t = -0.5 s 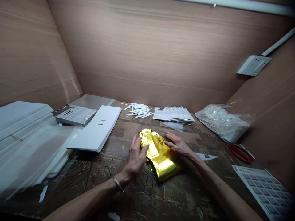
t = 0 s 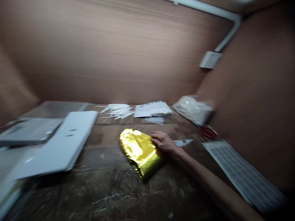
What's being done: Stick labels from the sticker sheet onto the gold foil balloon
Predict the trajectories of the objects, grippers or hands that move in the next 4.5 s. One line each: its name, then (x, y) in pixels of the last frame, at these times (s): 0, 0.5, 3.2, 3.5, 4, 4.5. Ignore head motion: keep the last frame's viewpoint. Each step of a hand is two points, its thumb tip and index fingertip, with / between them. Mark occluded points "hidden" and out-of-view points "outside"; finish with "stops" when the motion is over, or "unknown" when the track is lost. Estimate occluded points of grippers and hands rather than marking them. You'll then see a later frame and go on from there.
gold foil balloon: (142, 153) (149, 159) stops
sticker sheet: (240, 172) (245, 165) (139, 130) (128, 130) (127, 137) (126, 138)
right hand: (152, 139)/(149, 138) (237, 183)/(243, 176) (135, 152)/(133, 145) (137, 133)/(139, 125) (144, 130)/(143, 128) (144, 131)/(143, 129)

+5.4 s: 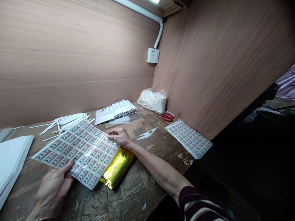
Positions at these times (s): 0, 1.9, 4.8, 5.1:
sticker sheet: (79, 152) (93, 148) (95, 134) (103, 166)
left hand: (74, 160)/(74, 153) (75, 160)/(74, 153) (34, 193)/(41, 179) (41, 171)/(41, 163)
right hand: (107, 137)/(107, 135) (177, 142)/(178, 137) (101, 129)/(101, 125) (110, 148)/(110, 148)

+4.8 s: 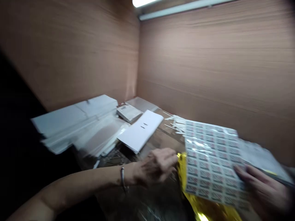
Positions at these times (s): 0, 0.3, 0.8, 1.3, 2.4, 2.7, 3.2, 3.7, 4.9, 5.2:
gold foil balloon: (207, 207) (207, 207) (207, 207) (207, 207) (207, 207) (201, 194) (200, 192) (201, 191) (225, 215) (224, 218)
sticker sheet: (214, 163) (211, 212) outside outside outside (158, 218) (157, 216) (157, 215) (170, 178) (170, 168)
left hand: (174, 171)/(178, 164) (179, 157)/(175, 147) (187, 194)/(180, 189) (193, 219)/(182, 210) outside outside/(186, 202) outside/(185, 204) outside/(186, 205) (179, 194)/(187, 172) (174, 189)/(178, 169)
right hand: (233, 169)/(227, 159) (241, 211)/(233, 205) outside outside outside (232, 207)/(236, 217) (219, 204)/(233, 210) (219, 206)/(226, 204) outside outside/(249, 220)

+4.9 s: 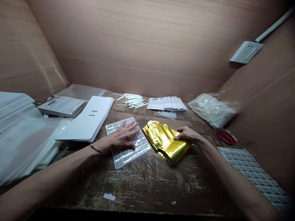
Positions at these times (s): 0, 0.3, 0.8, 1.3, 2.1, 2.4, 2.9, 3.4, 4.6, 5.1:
gold foil balloon: (167, 141) (166, 143) (166, 145) (165, 149) (163, 150) (163, 150) (164, 149) (165, 149) (165, 145) (164, 141)
sticker sheet: (128, 141) (127, 135) (132, 128) (131, 135) (131, 133) (131, 134) (133, 134) (133, 133) (134, 132) (134, 130)
left hand: (136, 147)/(140, 131) (133, 146)/(134, 133) (143, 138)/(140, 125) (133, 146)/(134, 131) (135, 146)/(132, 133) (136, 156)/(132, 137) (130, 156)/(132, 136) (139, 164)/(140, 145) (159, 152)/(158, 156) (134, 155)/(133, 139)
right hand: (176, 139)/(174, 136) (175, 140)/(172, 135) (174, 141)/(172, 136) (173, 143)/(169, 139) (170, 143)/(167, 139) (170, 144)/(166, 140) (171, 145)/(167, 140) (173, 145)/(171, 141) (177, 143)/(178, 144) (176, 137)/(178, 134)

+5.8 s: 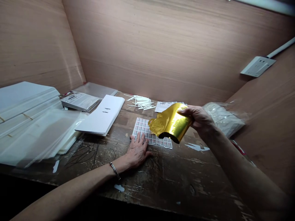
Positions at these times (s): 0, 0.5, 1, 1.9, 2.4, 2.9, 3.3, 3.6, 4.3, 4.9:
gold foil balloon: (171, 122) (162, 149) (164, 151) stops
sticker sheet: (151, 134) (153, 128) (153, 128) (153, 130) (152, 131) (152, 131) (152, 131) (152, 130) stops
small sticker label: hidden hidden hidden hidden hidden hidden hidden (143, 120) (139, 120) (149, 130)
left hand: (152, 153)/(149, 139) (140, 151)/(143, 147) (148, 134)/(149, 132) (141, 130)/(142, 125) (141, 131)/(141, 124) (141, 131)/(141, 124) (142, 131)/(142, 123) (141, 130)/(142, 123) (139, 116)/(138, 124) (150, 132)/(147, 137)
right hand: (179, 112)/(179, 109) (174, 149)/(176, 147) (158, 119)/(157, 121) (143, 121)/(142, 121) (143, 121)/(143, 123) (145, 121)/(145, 123) (144, 123)/(144, 124) (144, 120)/(143, 121) (143, 127)/(141, 128) (151, 131)/(151, 133)

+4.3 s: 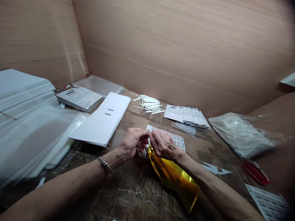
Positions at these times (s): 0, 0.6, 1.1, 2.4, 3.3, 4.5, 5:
gold foil balloon: (175, 176) (175, 176) (175, 176) (175, 173) (173, 172) (183, 172) (188, 179)
small sticker label: (149, 133) (162, 149) (168, 151) (159, 153) hidden hidden hidden
left hand: (150, 130)/(148, 139) (163, 153)/(158, 158) (156, 166)/(155, 168) (169, 210)/(166, 166) (157, 147)/(156, 149) (223, 207)/(215, 202) (196, 169)/(189, 173)
right hand: (154, 143)/(149, 142) (165, 151)/(164, 153) (170, 153)/(172, 155) (163, 152)/(170, 148) (162, 153)/(170, 148) (229, 193)/(224, 195) (241, 201)/(232, 198)

